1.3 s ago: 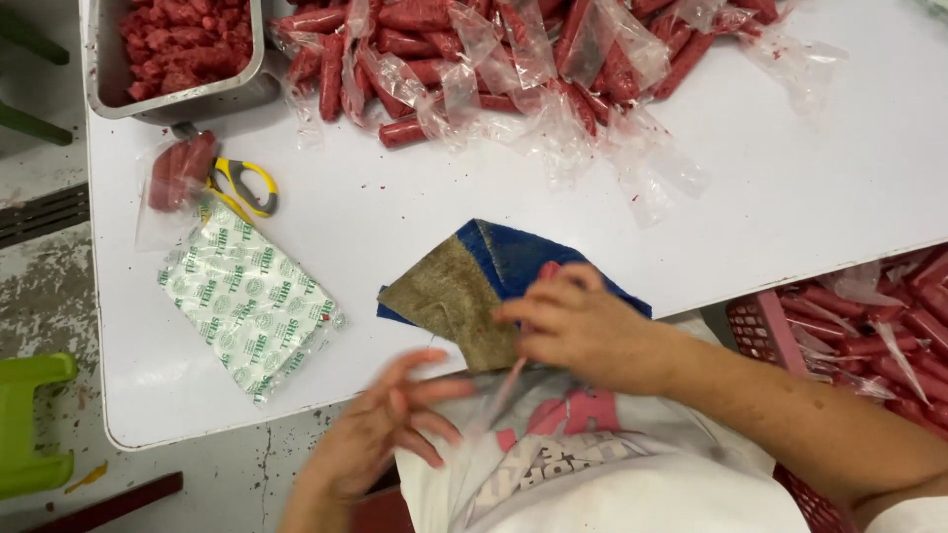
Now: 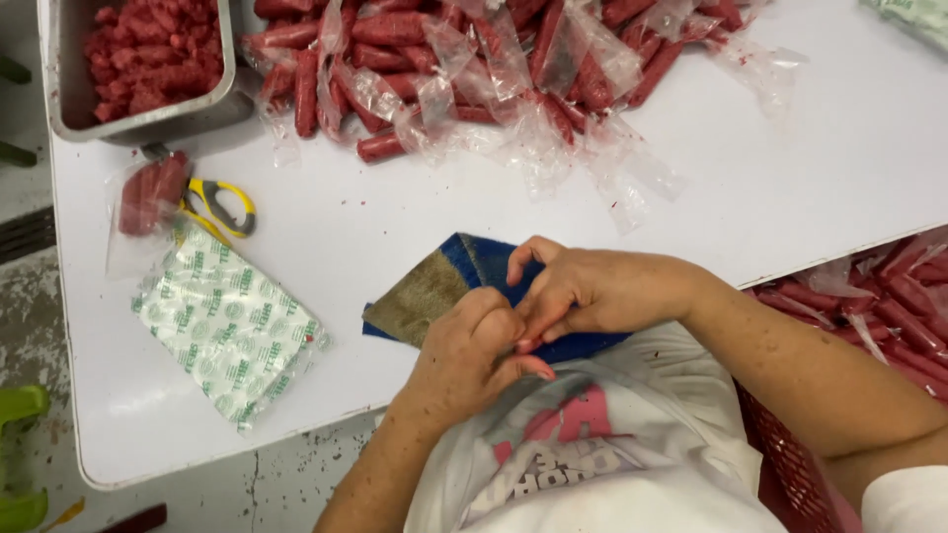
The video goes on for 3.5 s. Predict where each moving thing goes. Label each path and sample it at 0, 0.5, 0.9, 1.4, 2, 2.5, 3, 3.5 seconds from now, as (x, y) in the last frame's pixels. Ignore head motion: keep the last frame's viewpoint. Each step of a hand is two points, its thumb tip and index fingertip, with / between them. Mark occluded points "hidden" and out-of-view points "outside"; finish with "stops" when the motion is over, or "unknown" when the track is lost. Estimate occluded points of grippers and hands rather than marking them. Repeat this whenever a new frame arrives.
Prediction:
red sausage in clear plastic wrapper: (527, 329) (540, 293) (755, 335) hidden hidden hidden hidden hidden
red sausage in clear plastic wrapper: hidden hidden hidden hidden (656, 303) (686, 277) (716, 232) (541, 301)
red sausage in clear plastic wrapper: hidden hidden hidden hidden (566, 178) (669, 213) (538, 152) (538, 152)
left hand: (549, 368)/(519, 332) (531, 304)/(536, 311) (479, 111)/(516, 81) (624, 141)/(631, 142) (586, 22)/(601, 40) (532, 233)/(593, 200) (724, 223)/(734, 190) (489, 376)/(537, 381)
right hand: (538, 352)/(522, 360) (538, 310)/(530, 284) (777, 366)/(768, 348) (712, 193)/(704, 144) (570, 123)/(556, 113) (721, 194)/(709, 204) (687, 263)/(666, 223) (532, 362)/(540, 364)

